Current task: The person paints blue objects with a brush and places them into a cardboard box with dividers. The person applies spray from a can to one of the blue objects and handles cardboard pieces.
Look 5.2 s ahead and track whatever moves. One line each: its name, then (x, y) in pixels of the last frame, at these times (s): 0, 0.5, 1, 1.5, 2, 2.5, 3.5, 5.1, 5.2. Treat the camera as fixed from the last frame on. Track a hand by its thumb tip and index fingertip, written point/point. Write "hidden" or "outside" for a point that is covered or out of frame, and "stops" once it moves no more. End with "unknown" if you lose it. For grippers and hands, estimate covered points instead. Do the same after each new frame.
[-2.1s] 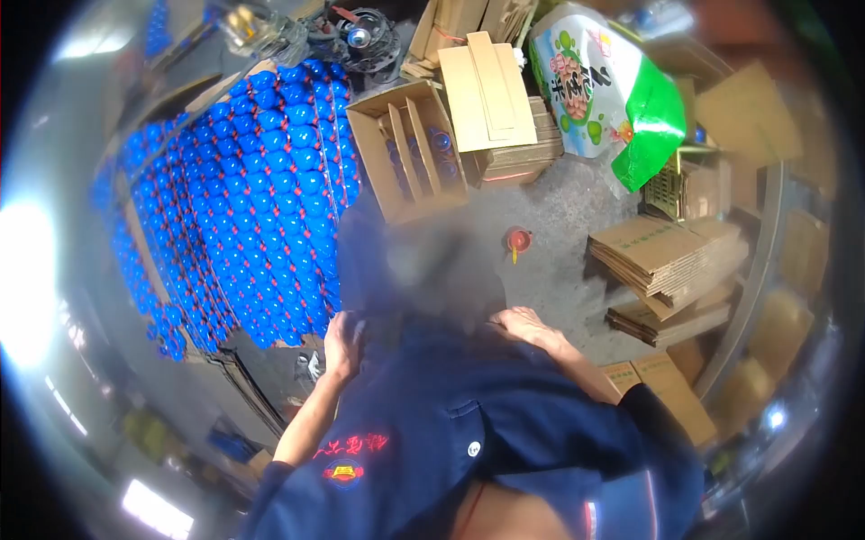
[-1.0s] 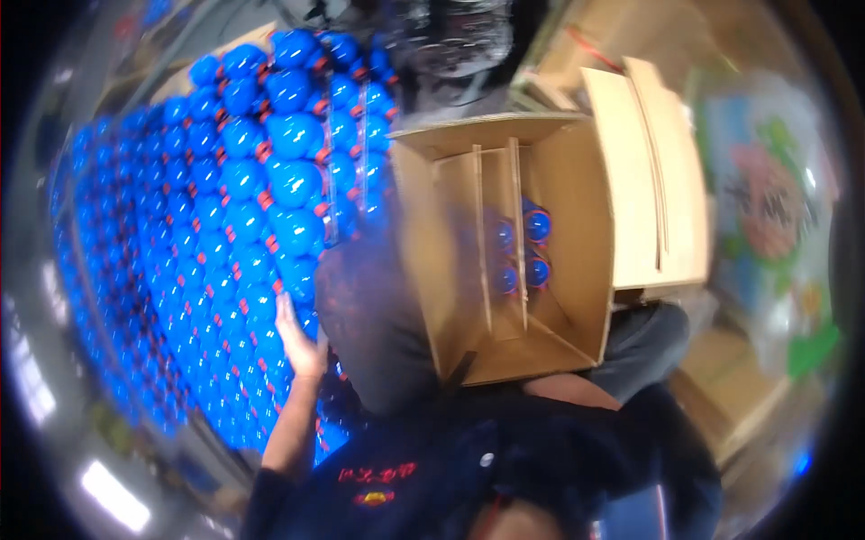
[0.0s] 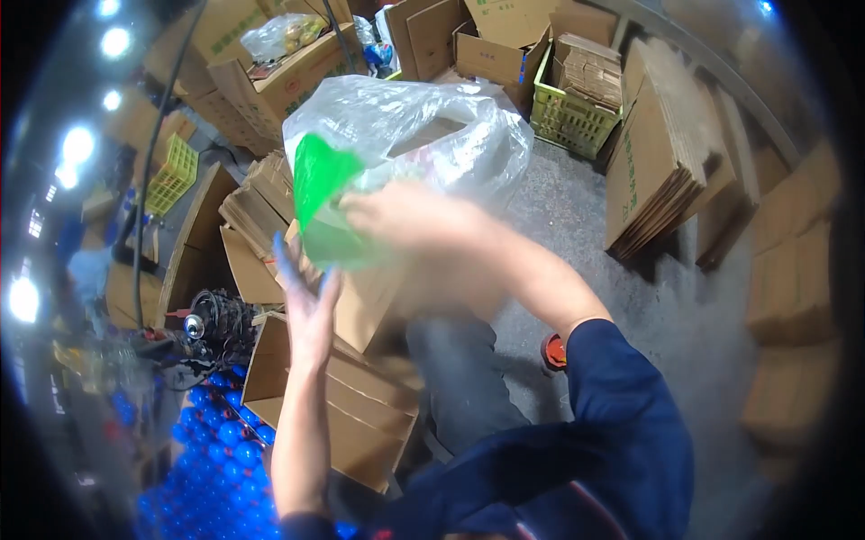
green and white plastic sack: (399, 155) (415, 167) (409, 153) (404, 143) (397, 150) (400, 156) stops
small bundle of cardboard pieces: hidden hidden hidden hidden hidden hidden outside (219, 467) (222, 467)
left hand: (335, 268)/(277, 234) (378, 265)/(321, 226) (370, 377)/(332, 352) (365, 413)/(334, 392) (347, 419)/(319, 403) (304, 455)/(267, 441) outside (216, 479)/(215, 463) (220, 478)/(217, 463)
right hand: (372, 220)/(367, 211) (438, 119)/(436, 113) (443, 121)/(463, 110) (443, 127)/(472, 117) (444, 128)/(465, 113) (302, 40)/outside (277, 530)/(262, 516) (357, 343)/(347, 333) (361, 342)/(351, 332)

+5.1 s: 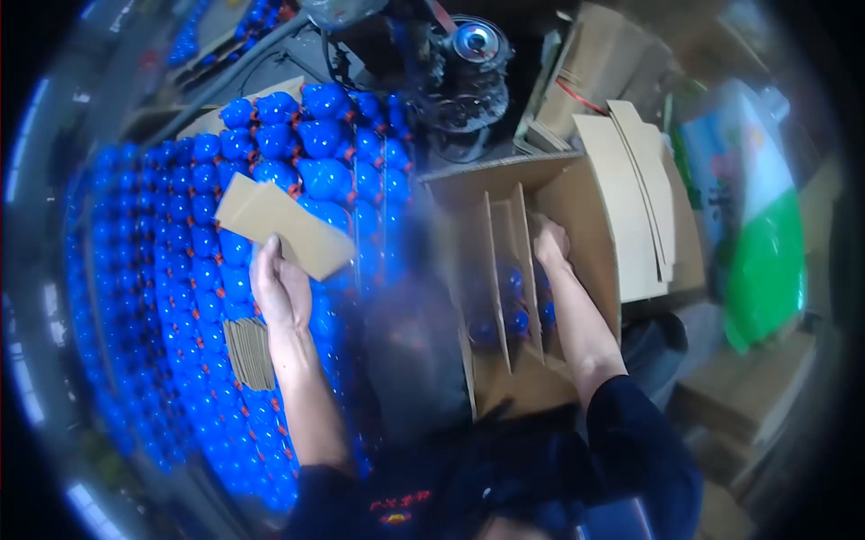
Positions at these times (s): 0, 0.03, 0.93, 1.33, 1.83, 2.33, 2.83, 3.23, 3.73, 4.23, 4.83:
small bundle of cardboard pieces: (284, 227) (286, 227) (320, 155) (319, 239) (323, 159) (309, 298) (301, 373) (339, 357) (345, 381) (357, 282) (430, 447)
blue casing with red rims: (324, 101) (324, 101) (300, 99) (481, 204) (555, 221) (543, 237) (545, 241) (468, 227) hidden hidden hidden
blue casing with red rims: (322, 138) (322, 138) (322, 138) (322, 138) (320, 136) (310, 206) (277, 272) (313, 252) (341, 268) (506, 276) (512, 364)
left hand: (265, 242)/(281, 213) (270, 242)/(282, 214) (293, 137)/(310, 129) (321, 201)/(358, 193) (329, 141)/(340, 136) (304, 244)/(330, 252) (294, 313)/(307, 325) (342, 303)/(356, 299) (362, 323)/(371, 319) (370, 239)/(368, 215) (461, 399)/(474, 353)
right hand: (542, 240)/(539, 220) (539, 239)/(538, 220) (527, 190)/(526, 170) (526, 176)/(470, 172) (603, 204)/(561, 182) (595, 207)/(550, 186) (593, 209)/(543, 191) (457, 227)/(467, 217) (442, 215)/(440, 214) (559, 226)/(528, 219) (603, 363)/(562, 333)

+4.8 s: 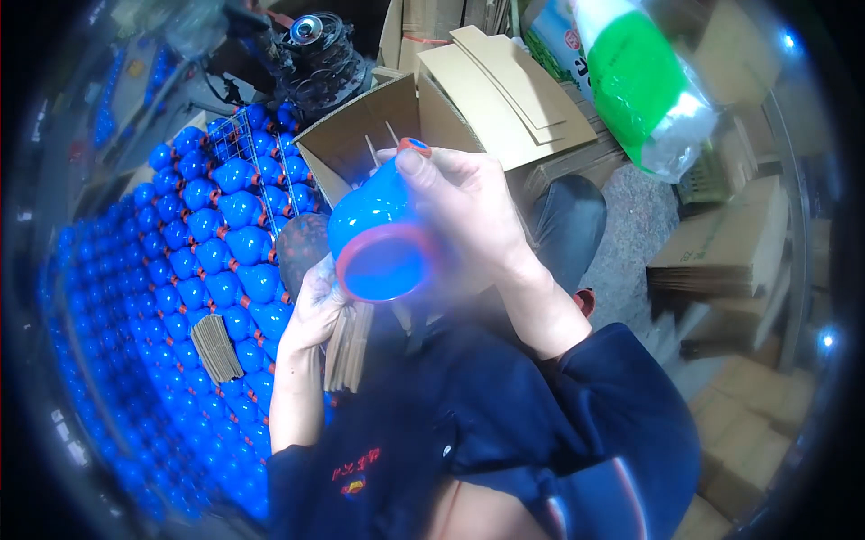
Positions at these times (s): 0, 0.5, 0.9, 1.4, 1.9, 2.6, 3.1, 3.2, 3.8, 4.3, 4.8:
small bundle of cardboard pieces: (347, 346) (321, 328) (297, 256) (264, 190) (233, 236) (402, 283) (410, 188) (420, 178) (363, 221) (288, 287) (398, 466)
blue casing with red rims: (381, 232) (386, 239) (438, 196) (407, 171) (404, 173) stops
blue casing with red rims: (234, 175) (234, 175) (234, 175) (235, 171) (264, 154) (457, 193) (521, 175) (465, 149) (418, 162) (422, 150) hidden
left hand: (351, 281)/(363, 247) (357, 292)/(378, 276) (281, 220)/(283, 211) (255, 168)/(231, 193) (252, 169)/(251, 171) (429, 244)/(416, 241) (442, 209)/(442, 209) (453, 191)/(456, 185) (458, 220)/(458, 221) (287, 304)/(284, 305) (375, 459)/(340, 470)
right hand: (404, 160)/(388, 172) (416, 180)/(413, 187) (443, 163)/(442, 164) (399, 161)/(405, 164) (369, 120)/(358, 136) (514, 123)/(438, 137) (534, 147)/(515, 133) (469, 134)/(472, 114) (418, 159)/(426, 151) (405, 148)/(406, 139) (348, 283)/(331, 272)

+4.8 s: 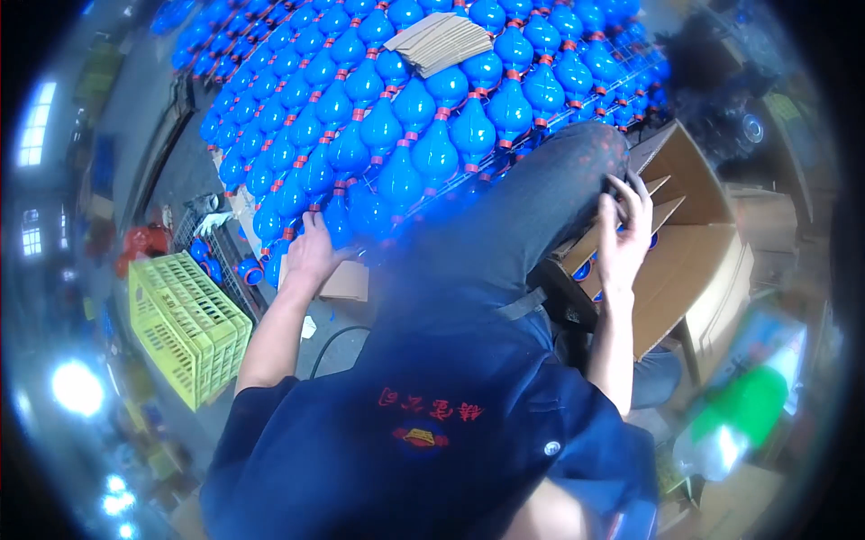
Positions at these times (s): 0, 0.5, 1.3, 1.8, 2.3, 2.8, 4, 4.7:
small bundle of cardboard pieces: (345, 281) (308, 302) (363, 249) (314, 211) (407, 200) (519, 230) (334, 235) (537, 178)
blue casing with red rims: (331, 227) (348, 216) (516, 222) (695, 253) (589, 235) (582, 237) stops
blue casing with red rims: hidden hidden (355, 197) (380, 160) (464, 122) (538, 132) (626, 269) (600, 266)
blue casing with red rims: hidden hidden hidden hidden hidden hidden (375, 186) (596, 133)
left hand: (348, 251)/(315, 213) (333, 244)/(325, 200) (372, 216)/(337, 206) (332, 170)/(357, 161) (467, 154)/(464, 110) (550, 182)/(538, 95) (354, 192)/(355, 192) (574, 151)/(614, 189)
right hand: (613, 199)/(619, 180) (451, 174)/(418, 173) (562, 185)/(511, 170) (715, 241)/(698, 205) (599, 204)/(610, 211) (638, 179)/(641, 170) (633, 240)/(639, 255) (643, 191)/(644, 170)

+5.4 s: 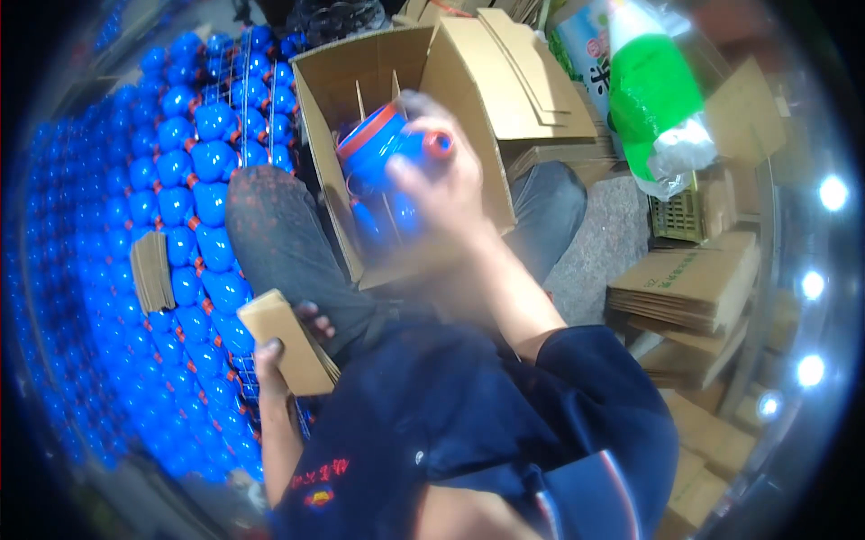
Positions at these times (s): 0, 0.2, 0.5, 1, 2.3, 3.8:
small bundle of cardboard pieces: (288, 343) (269, 304) (264, 262) (263, 161) (311, 173) (301, 474)
blue casing with red rims: (392, 151) (431, 107) (452, 214) hidden hidden (455, 200)
single cardboard piece: hidden hidden hidden (326, 126) hidden (360, 253)
left hand: (278, 340)/(294, 300) (247, 303)/(263, 260) (225, 253)/(256, 214) (279, 140)/(267, 123) (291, 161)/(298, 142) (276, 454)/(262, 456)
right hand: (399, 162)/(415, 122) (432, 98)/(452, 85) (436, 183)/(443, 179) (355, 102)/(356, 98) (396, 157)/(400, 151) (221, 346)/(233, 380)

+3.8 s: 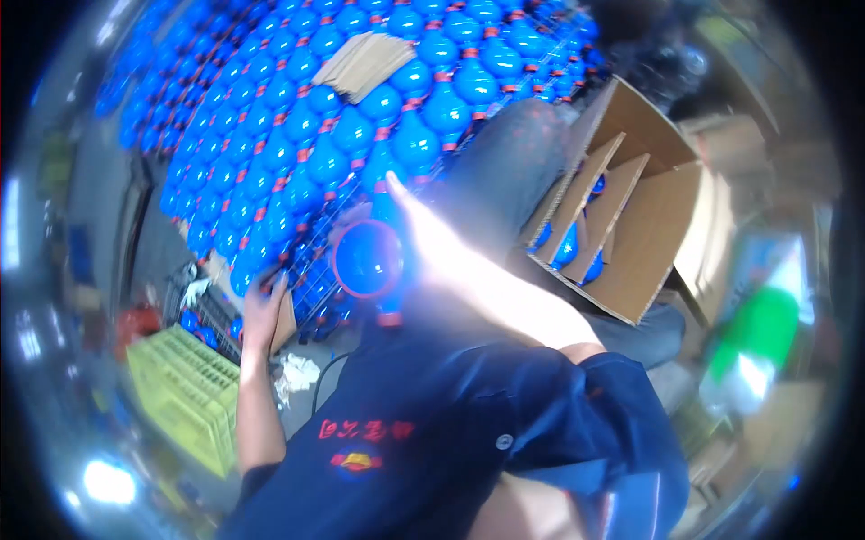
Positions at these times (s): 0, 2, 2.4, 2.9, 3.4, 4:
small bundle of cardboard pieces: (283, 321) (311, 229) (431, 198) (503, 200) (538, 258) (587, 319)
blue casing with red rims: (376, 254) (584, 211) (592, 207) stops
blue casing with red rims: hidden hidden hidden hidden (619, 250) (617, 323)
left hand: (286, 287)/(267, 276) (315, 179)/(299, 166) (424, 130)/(425, 108) (513, 159)/(526, 151) (590, 255)/(606, 209) (629, 306)/(623, 307)
right hand: (403, 166)/(365, 199) (590, 181)/(592, 177) (538, 201)/(536, 205) (527, 209)/(528, 206) (671, 237)/(667, 227) (570, 400)/(563, 391)

